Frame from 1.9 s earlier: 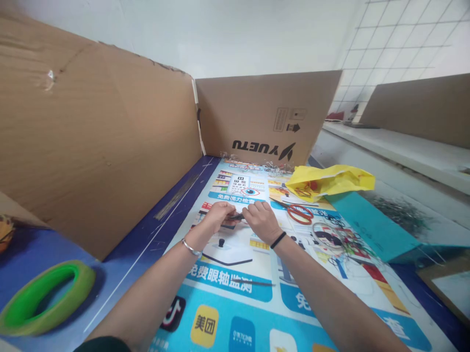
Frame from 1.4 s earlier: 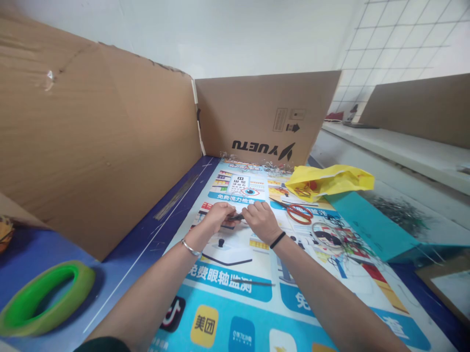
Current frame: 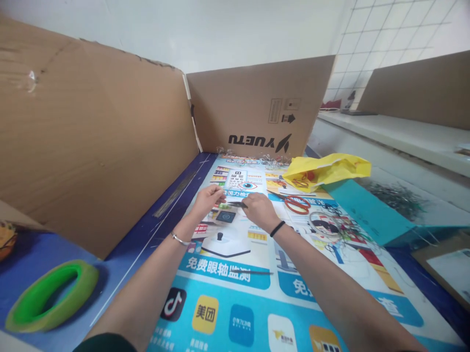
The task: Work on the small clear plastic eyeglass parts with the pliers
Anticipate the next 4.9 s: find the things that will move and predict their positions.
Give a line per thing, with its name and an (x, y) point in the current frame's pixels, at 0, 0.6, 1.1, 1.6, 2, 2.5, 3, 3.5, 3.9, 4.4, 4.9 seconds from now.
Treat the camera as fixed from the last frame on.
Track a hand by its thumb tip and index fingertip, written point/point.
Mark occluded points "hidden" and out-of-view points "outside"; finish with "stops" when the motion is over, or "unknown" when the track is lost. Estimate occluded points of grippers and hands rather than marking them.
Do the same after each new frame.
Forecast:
dark needle-nose pliers: (239, 204) (258, 197) (258, 198) (257, 199) (256, 198) (255, 199) (255, 200) (244, 204) (242, 205) stops
small thin eyeglass temple piece: (223, 202) (214, 205) (212, 206) hidden hidden hidden hidden (233, 204) (231, 205) stops
left hand: (224, 193)/(224, 196) (215, 200)/(214, 202) (210, 201)/(211, 201) (212, 218)/(211, 219) (211, 214)/(210, 215) (213, 197)/(215, 195) (218, 192)/(212, 197) (228, 198)/(223, 203) stops
right hand: (245, 206)/(246, 207) (258, 199)/(261, 201) (257, 200)/(260, 203) (257, 200)/(260, 203) (257, 201)/(259, 203) (257, 201)/(258, 203) (256, 202)/(257, 203) (249, 204)/(250, 205) stops

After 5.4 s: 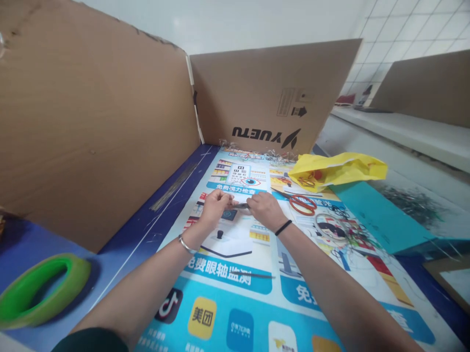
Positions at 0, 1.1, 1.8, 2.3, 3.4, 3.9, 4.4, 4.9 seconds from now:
dark needle-nose pliers: (244, 205) (251, 207) (241, 210) (238, 210) (238, 211) (240, 210) (243, 215) (251, 204)
small thin eyeglass temple piece: (232, 204) (236, 208) (234, 209) (233, 210) (232, 211) (234, 210) (238, 214) (231, 205)
left hand: (231, 195)/(227, 199) (236, 198)/(234, 198) (235, 199)/(231, 201) (237, 203)/(234, 206) (237, 204)/(234, 207) (236, 200)/(233, 204) (238, 205)/(238, 207) (226, 198)/(226, 201)
right hand: (249, 205)/(251, 207) (248, 213)/(256, 211) (247, 206)/(248, 207) (246, 205)/(245, 207) (246, 206)/(244, 208) (247, 206)/(247, 210) (247, 219)/(250, 218) (254, 207)/(254, 207)

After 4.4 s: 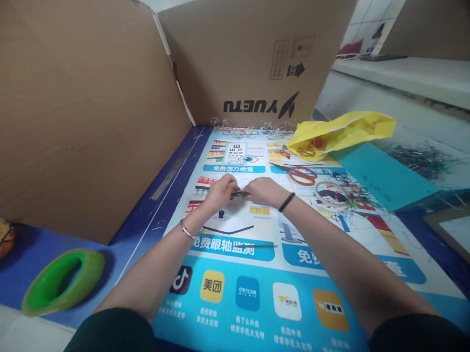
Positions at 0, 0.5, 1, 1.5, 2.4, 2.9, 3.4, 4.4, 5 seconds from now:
dark needle-nose pliers: (243, 194) (249, 182) (251, 181) (253, 182) (253, 182) (253, 183) (253, 183) (243, 192) (239, 190)
small thin eyeglass temple piece: (235, 193) (226, 184) (225, 188) (205, 203) (211, 204) (211, 204) (211, 204) (211, 204) (217, 201)
left hand: (236, 184)/(236, 186) (223, 179)/(223, 181) (222, 189)/(223, 188) (197, 195)/(196, 194) (200, 190)/(199, 187) (200, 194)/(201, 195) (199, 193)/(200, 194) (208, 198)/(207, 199) (212, 194)/(210, 194)
right hand: (247, 196)/(250, 195) (252, 184)/(253, 184) (258, 182)/(256, 183) (256, 185)/(258, 183) (254, 185)/(257, 182) (255, 186)/(257, 183) (256, 185)/(256, 182) (247, 195)/(250, 194) (234, 196)/(241, 197)

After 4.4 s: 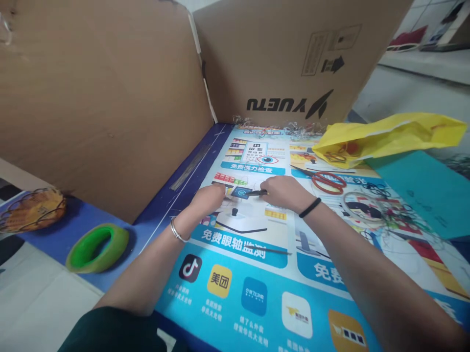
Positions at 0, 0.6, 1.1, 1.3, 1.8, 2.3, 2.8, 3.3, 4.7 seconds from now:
dark needle-nose pliers: (258, 193) (255, 190) (247, 184) (249, 183) (251, 185) (258, 197) (254, 199) (254, 199) (247, 204)
small thin eyeglass temple piece: (229, 199) (232, 198) (242, 197) (244, 195) (244, 194) (244, 196) (241, 199) (242, 199) (240, 205)
left hand: (223, 194)/(222, 195) (227, 191)/(225, 190) (234, 194)/(235, 193) (238, 193)/(240, 194) (246, 185)/(244, 189) (241, 187)/(240, 191) (243, 189)/(241, 193) (242, 188)/(242, 192) (248, 196)/(251, 199)
right hand: (263, 196)/(266, 195) (249, 195)/(256, 198) (246, 193)/(252, 199) (248, 193)/(251, 197) (250, 190)/(255, 196) (266, 193)/(266, 194) (263, 193)/(262, 194) (263, 193)/(263, 196) (257, 200)/(256, 198)

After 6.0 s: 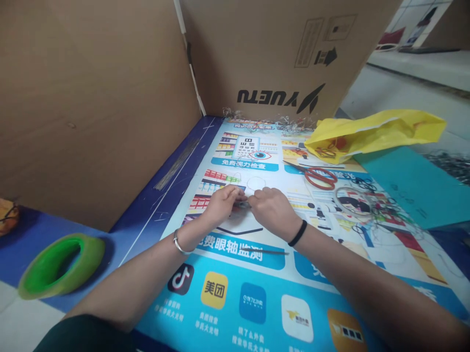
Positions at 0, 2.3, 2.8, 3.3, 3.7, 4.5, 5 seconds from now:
dark needle-nose pliers: (245, 200) hidden hidden (352, 120) (274, 175) (262, 176) (261, 176)
small thin eyeglass temple piece: (239, 199) (221, 192) hidden hidden hidden hidden hidden
left hand: (241, 190)/(244, 196) (222, 188)/(221, 186) (221, 188)/(220, 188) (220, 187)/(219, 189) (217, 183)/(218, 187) (231, 175)/(230, 177) (235, 173)/(232, 174)

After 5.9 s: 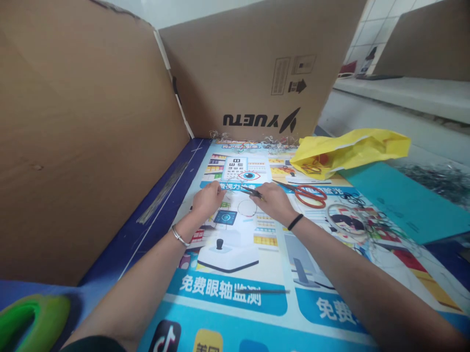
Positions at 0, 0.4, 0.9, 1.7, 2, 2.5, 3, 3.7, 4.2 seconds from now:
left hand: (223, 192)/(219, 192) (227, 190)/(223, 195) (224, 194)/(224, 196) (219, 186)/(222, 185) (238, 190)/(238, 190) (234, 186)/(239, 190) (232, 185)/(237, 192) (233, 188)/(236, 196) (237, 190)/(241, 198)
right hand: (252, 197)/(256, 197) (251, 199)/(256, 200) (251, 200)/(255, 201) (252, 199)/(255, 200) (250, 199)/(249, 198) (252, 196)/(252, 200) (252, 196)/(253, 200) (249, 199)/(251, 202) (249, 199)/(249, 204)

